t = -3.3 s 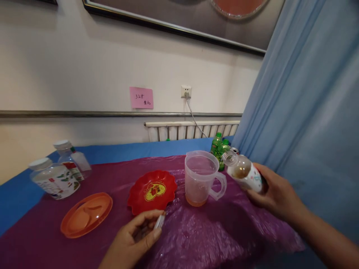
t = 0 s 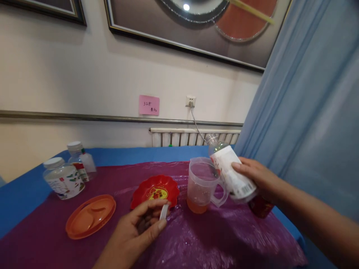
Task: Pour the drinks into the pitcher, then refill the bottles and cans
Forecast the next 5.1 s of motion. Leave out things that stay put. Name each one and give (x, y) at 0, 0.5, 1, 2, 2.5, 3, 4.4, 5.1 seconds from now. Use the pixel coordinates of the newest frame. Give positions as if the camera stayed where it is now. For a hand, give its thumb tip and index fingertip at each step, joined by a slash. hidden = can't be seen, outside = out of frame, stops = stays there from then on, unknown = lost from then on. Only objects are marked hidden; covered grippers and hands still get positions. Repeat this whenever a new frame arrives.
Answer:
clear bottle with white label: (231, 170) (187, 226) (187, 253) (186, 232) (184, 243) (181, 235) (181, 247) (180, 243)
white bottle cap: (164, 212) (169, 216) (172, 222) (168, 218) (169, 225) (166, 219) (168, 228) (166, 224)
left hand: (167, 218)/(167, 204) (171, 223)/(178, 202) (168, 234)/(184, 214) (172, 229)/(177, 208) (175, 245)/(176, 207) (172, 228)/(171, 209) (167, 238)/(180, 219) (168, 242)/(166, 199)
right hand: (229, 167)/(222, 171) (187, 248)/(191, 211) outside/(181, 231) (187, 254)/(192, 217) outside/(182, 226) (181, 263)/(185, 221) outside/(185, 228) outside/(181, 227)

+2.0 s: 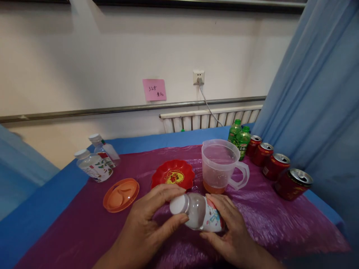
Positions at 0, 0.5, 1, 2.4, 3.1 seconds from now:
clear bottle with white label: (201, 213) (199, 224) (196, 216) (196, 227) (195, 222)
white bottle cap: (179, 205) (180, 212) (176, 205) (179, 215) (178, 209)
left hand: (184, 214)/(187, 195) (187, 232)/(185, 194) (184, 214)/(180, 195) (178, 225)/(191, 206) (181, 225)/(175, 185)
right hand: (204, 232)/(206, 199) (198, 254)/(196, 208) (197, 239)/(198, 203) (198, 254)/(199, 210) (197, 251)/(196, 208)

